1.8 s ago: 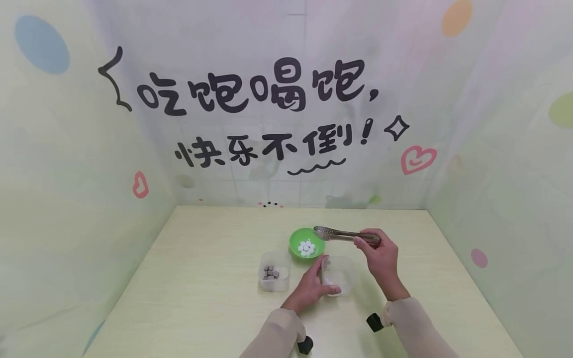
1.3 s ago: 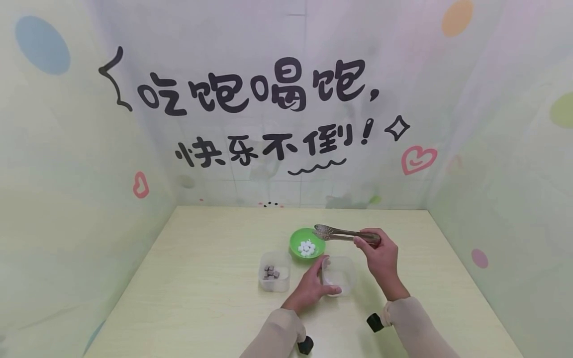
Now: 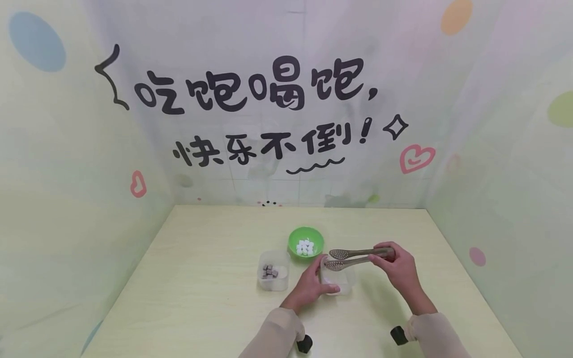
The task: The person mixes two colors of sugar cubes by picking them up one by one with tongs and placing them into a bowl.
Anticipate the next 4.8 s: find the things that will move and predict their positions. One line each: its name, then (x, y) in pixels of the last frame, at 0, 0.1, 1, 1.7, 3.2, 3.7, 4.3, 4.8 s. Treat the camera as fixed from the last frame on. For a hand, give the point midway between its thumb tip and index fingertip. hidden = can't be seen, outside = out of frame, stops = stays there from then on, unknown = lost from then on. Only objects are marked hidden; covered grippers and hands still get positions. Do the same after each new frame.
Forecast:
metal tongs: (360, 258) (360, 258) (355, 269) (356, 262) (352, 239) (345, 233) (343, 233) (345, 238)
white sugar cube: hidden hidden (332, 278) (329, 267) (320, 237) (315, 230) hidden hidden
right hand: (363, 252) (363, 253) (353, 265) (358, 260) (357, 239) (350, 233) (347, 234) (348, 238)

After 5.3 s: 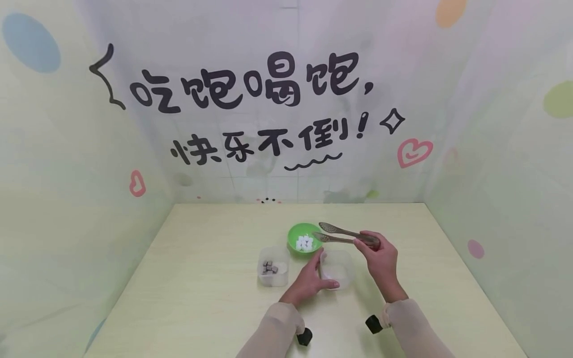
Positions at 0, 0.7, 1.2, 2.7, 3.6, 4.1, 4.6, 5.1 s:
metal tongs: (346, 236) (349, 243) (349, 247) (337, 260) (325, 262) (316, 264) (306, 262) (296, 262)
left hand: (322, 263) (316, 267) (312, 272) (290, 285) (262, 284) (245, 277) (248, 269) (254, 264)
right hand: (349, 237) (352, 245) (352, 250) (341, 263) (329, 264) (320, 265) (310, 260) (298, 259)

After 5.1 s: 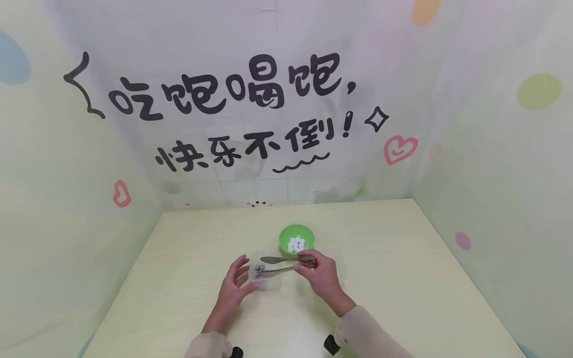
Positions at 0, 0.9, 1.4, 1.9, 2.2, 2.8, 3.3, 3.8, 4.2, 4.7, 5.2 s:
metal tongs: (286, 265) (279, 268) (279, 267) (281, 266) (283, 262) (287, 258) (296, 252) (313, 244) (315, 244) (305, 247) (287, 260)
brown sugar cube: hidden hidden hidden (258, 269) (259, 264) (261, 260) (269, 251) (286, 241) (290, 251) stops
left hand: (245, 269) (254, 264) stops
right hand: (288, 261) (276, 265) (276, 264) (279, 263) (282, 261) (288, 257) (298, 250) (314, 244) (316, 244) (307, 247) (288, 258)

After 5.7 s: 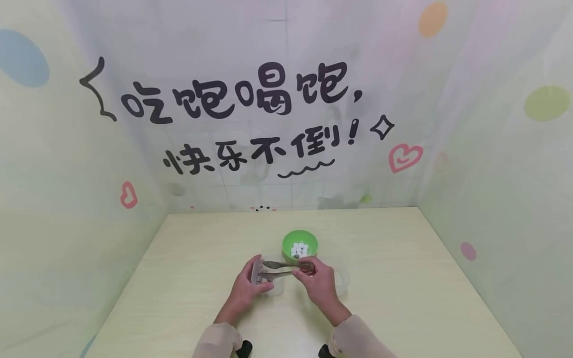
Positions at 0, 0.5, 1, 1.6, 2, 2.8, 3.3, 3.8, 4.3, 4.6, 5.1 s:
metal tongs: (286, 268) (283, 269) (282, 269) (282, 268) (286, 266) (299, 257) (311, 250) (319, 248) (318, 248) (311, 251) (300, 258)
brown sugar cube: hidden hidden hidden (262, 272) (265, 267) (272, 258) (283, 248) (294, 246) (293, 245) hidden hidden
right hand: (287, 266) (281, 266) (280, 265) (280, 264) (284, 263) (299, 256) (312, 248) (319, 247) (318, 247) (312, 251) (300, 258)

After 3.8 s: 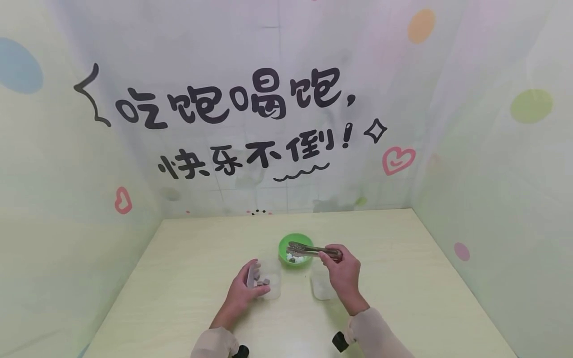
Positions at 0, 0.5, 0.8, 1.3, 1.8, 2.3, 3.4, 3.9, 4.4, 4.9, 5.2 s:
metal tongs: (314, 251) (314, 251) (306, 254) (296, 261) (287, 268) (281, 273) stops
right hand: (314, 250) (314, 250) (307, 253) (296, 260) (287, 267) (281, 270) (275, 267) stops

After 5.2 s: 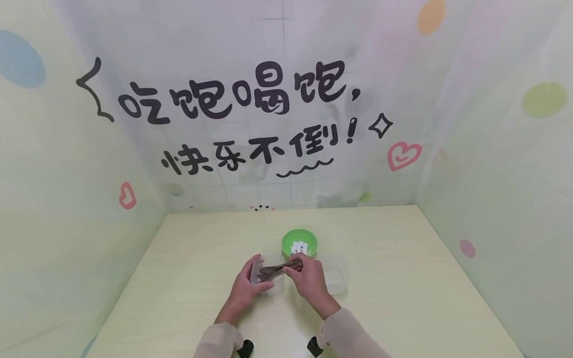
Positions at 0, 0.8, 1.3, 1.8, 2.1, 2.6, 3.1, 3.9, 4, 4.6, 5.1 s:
metal tongs: (280, 268) (290, 262) (299, 254) (309, 248) (315, 247) (320, 244) (316, 246) (289, 267) (287, 268) (283, 268) (280, 270)
brown sugar cube: (261, 275) (267, 265) (273, 253) (283, 245) (290, 242) (296, 241) (298, 243) stops
right hand: (278, 265) (289, 260) (299, 253) (310, 249) (315, 246) (320, 244) (316, 247) (289, 264) (287, 265) (280, 265) (278, 266)

